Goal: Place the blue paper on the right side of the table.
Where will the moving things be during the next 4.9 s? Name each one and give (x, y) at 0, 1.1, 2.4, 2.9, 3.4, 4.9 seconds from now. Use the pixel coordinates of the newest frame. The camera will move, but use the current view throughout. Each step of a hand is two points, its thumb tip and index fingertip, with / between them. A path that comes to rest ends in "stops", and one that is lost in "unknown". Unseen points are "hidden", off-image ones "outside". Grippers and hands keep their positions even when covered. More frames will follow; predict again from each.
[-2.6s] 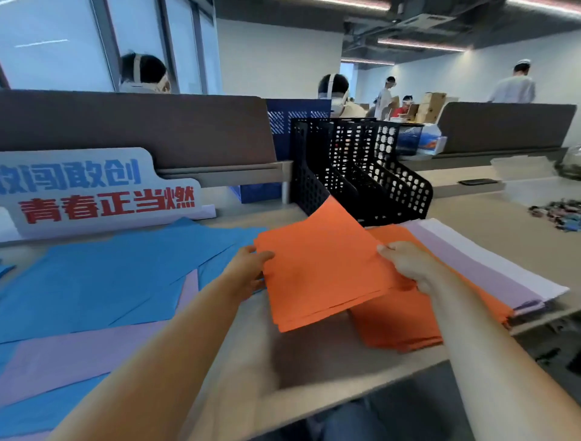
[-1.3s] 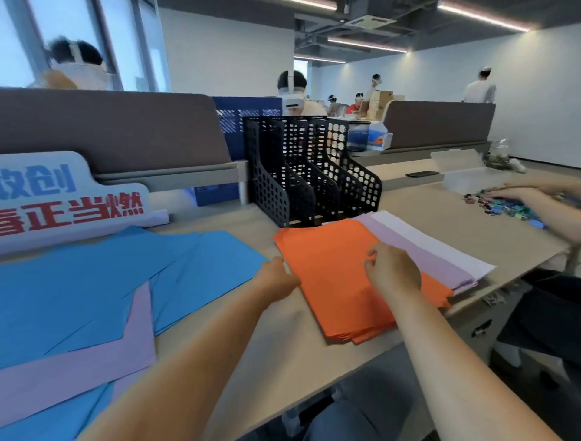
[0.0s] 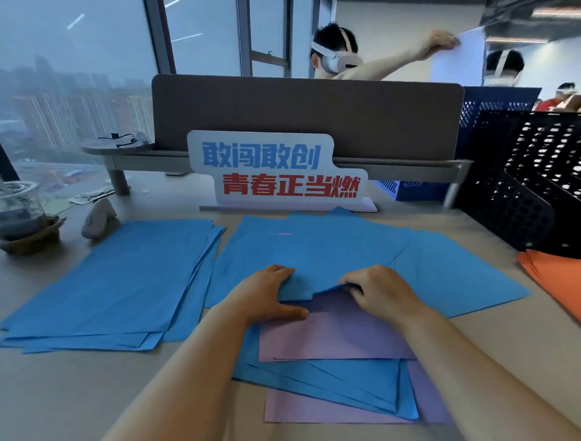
small bunch of blue paper sheets: (331, 257) (353, 277) (342, 273) (331, 266) (259, 164) (137, 270)
left hand: (307, 311)/(294, 266) (303, 286)/(304, 294) (288, 290)/(296, 283) (276, 272)/(282, 264) (217, 218)/(206, 227) (149, 288)/(151, 273)
right hand: (346, 282)/(333, 277) (368, 280)/(364, 267) (373, 286)/(340, 287) (347, 305)/(340, 281) (319, 217)/(308, 215) (204, 270)/(210, 256)

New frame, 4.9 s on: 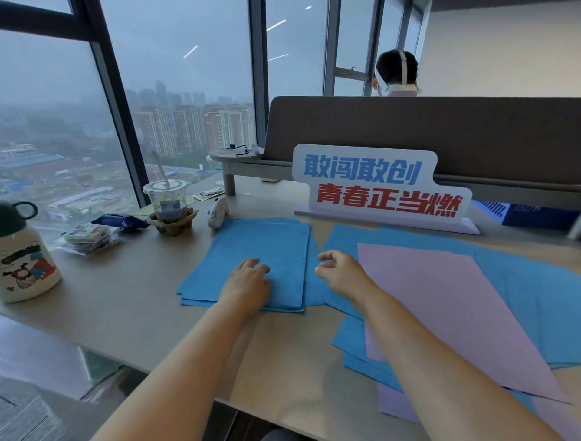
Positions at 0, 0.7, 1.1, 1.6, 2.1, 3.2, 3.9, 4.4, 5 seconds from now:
purple paper sheet: (445, 309) (457, 305) (474, 310) (473, 316) (479, 318) (520, 261) (531, 275) (523, 275) (523, 269)
small bunch of blue paper sheets: (350, 246) (350, 246) (350, 246) (350, 246) (350, 246) (414, 289) (448, 319) (451, 320) (433, 311)
left hand: (267, 275)/(267, 263) (413, 314)/(381, 269) (427, 316)/(403, 265) (421, 315)/(401, 265) (422, 321)/(401, 268) (412, 314)/(380, 271) (411, 294)/(382, 267) (417, 279)/(401, 280) (401, 286)/(393, 265)
right hand: (316, 268)/(318, 256) (457, 312)/(499, 285) (499, 299)/(526, 284) (502, 288)/(526, 281) (505, 289)/(500, 298) (556, 275)/(556, 270) (530, 279)/(552, 278) (528, 278)/(541, 280) (547, 276)/(541, 268)

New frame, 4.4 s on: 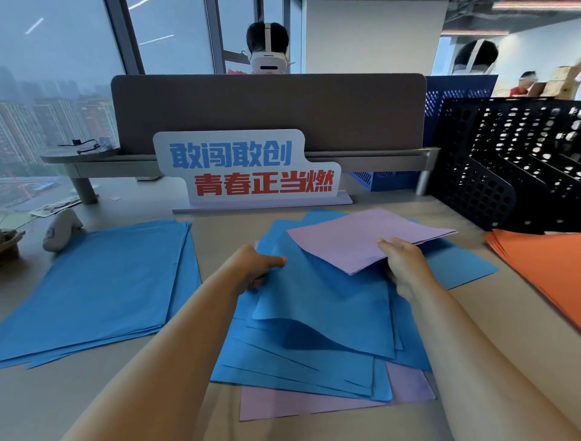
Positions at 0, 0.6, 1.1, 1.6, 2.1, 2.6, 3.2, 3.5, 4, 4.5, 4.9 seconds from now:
purple paper sheet: (365, 236) (358, 232) (378, 231) (398, 205) (388, 208) (376, 219) (375, 219) (380, 211) (373, 233) (378, 223) (358, 220)
small bunch of blue paper sheets: (325, 291) (311, 286) (293, 272) (334, 288) (354, 286) (346, 305) (345, 300) (326, 269) (297, 272) (317, 276) (318, 280)
left hand: (287, 260)/(272, 265) (274, 271)/(267, 250) (254, 262)/(239, 251) (292, 258)/(280, 262) (296, 267)/(296, 267) (317, 283)/(287, 274) (309, 276)/(291, 277) (289, 254)/(284, 252) (263, 263)/(259, 257) (311, 305)/(301, 282) (305, 313)/(308, 287)
right hand: (377, 237)/(390, 236) (388, 232)/(384, 226) (409, 222)/(407, 220) (465, 201)/(438, 186) (459, 203)/(428, 184) (442, 213)/(412, 197) (438, 214)/(407, 200) (445, 214)/(415, 199) (424, 222)/(410, 219) (430, 217)/(412, 212) (428, 208)/(380, 197)

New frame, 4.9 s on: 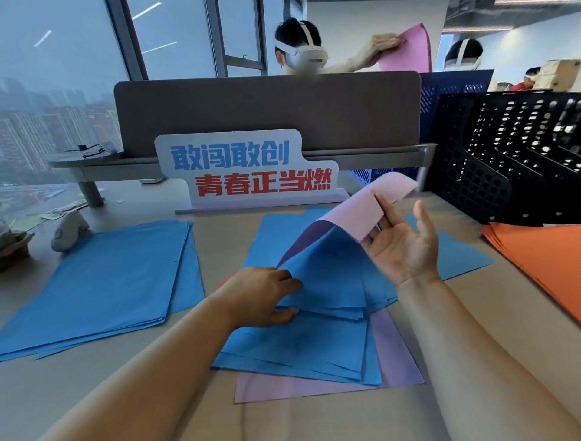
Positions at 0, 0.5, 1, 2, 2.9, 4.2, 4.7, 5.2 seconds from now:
purple paper sheet: (350, 214) (359, 214) (339, 211) (244, 281) (243, 279) (410, 268) (417, 273) (394, 295)
small bunch of blue paper sheets: (313, 273) (310, 259) (281, 227) (139, 265) (124, 270) (114, 272) stops
thick bunch of blue paper sheets: (300, 346) (300, 346) (300, 346) (300, 346) (300, 346) (317, 317) (327, 295) (331, 282)
single orange paper sheet: (224, 282) (224, 282) (224, 282) (224, 282) (224, 282) (224, 282) (247, 264) (269, 247)
left hand: (300, 305)/(304, 281) (290, 298)/(297, 289) (249, 246)/(266, 231) (115, 295)/(147, 250) (81, 316)/(112, 296) (296, 354)/(298, 288) (273, 316)/(299, 265) (273, 290)/(285, 264)
right hand: (415, 199)/(371, 191) (433, 202)/(387, 193) (365, 228)/(362, 226) (289, 270)/(289, 255) (286, 270)/(287, 256) (432, 273)/(423, 262) (451, 290)/(412, 264) unknown

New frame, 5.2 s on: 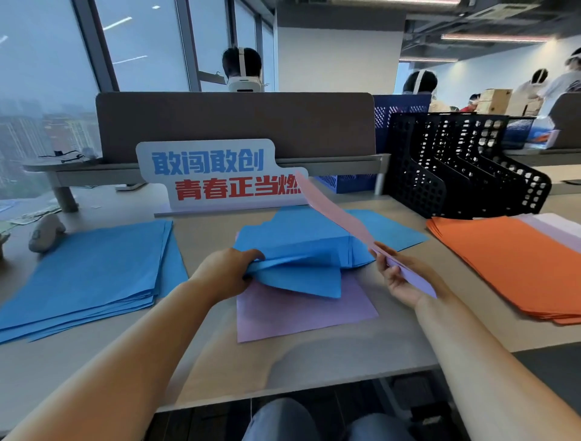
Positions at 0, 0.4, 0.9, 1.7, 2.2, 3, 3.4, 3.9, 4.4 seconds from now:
purple paper sheet: (348, 258) (337, 272) (324, 287) (318, 328) stops
thick bunch of blue paper sheets: (300, 250) (277, 187) (287, 180) (301, 259) (294, 268) (306, 266) (311, 260) (316, 256) (314, 264)
single orange paper sheet: (250, 236) (263, 224) (283, 215) (302, 310) stops
left hand: (252, 273)/(262, 251) (231, 239)/(221, 231) (225, 212)/(226, 208) (252, 302)/(272, 291) (263, 297)/(267, 291) (283, 252)/(302, 257) (292, 246)/(305, 238) (297, 279)/(304, 282) (279, 251)/(292, 253)

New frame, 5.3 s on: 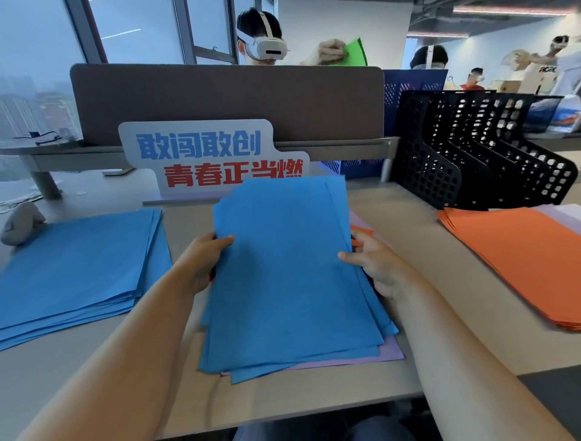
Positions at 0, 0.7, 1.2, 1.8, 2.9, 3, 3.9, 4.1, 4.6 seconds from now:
thick bunch of blue paper sheets: (290, 273) (287, 276) (219, 238) (76, 264) (111, 267) (113, 266) (126, 268) (123, 267) (105, 229)
large stack of blue paper: (82, 277) (82, 277) (82, 277) (82, 277) (121, 280) (122, 278) (133, 278) (131, 278) (110, 239)
left hand: (234, 237)/(239, 238) (221, 230)/(219, 219) (167, 246)/(167, 235) outside (61, 261)/(51, 264) (63, 263)/(44, 261) (68, 274)/(51, 279) (69, 263)/(56, 270) (46, 223)/(34, 206)
right hand: (335, 255)/(331, 235) (324, 258)/(320, 243) (260, 235)/(263, 226) (141, 258)/(150, 246) (158, 247)/(182, 236) (159, 246)/(184, 234) (161, 239)/(192, 229) (158, 241)/(190, 230) (161, 217)/(192, 215)

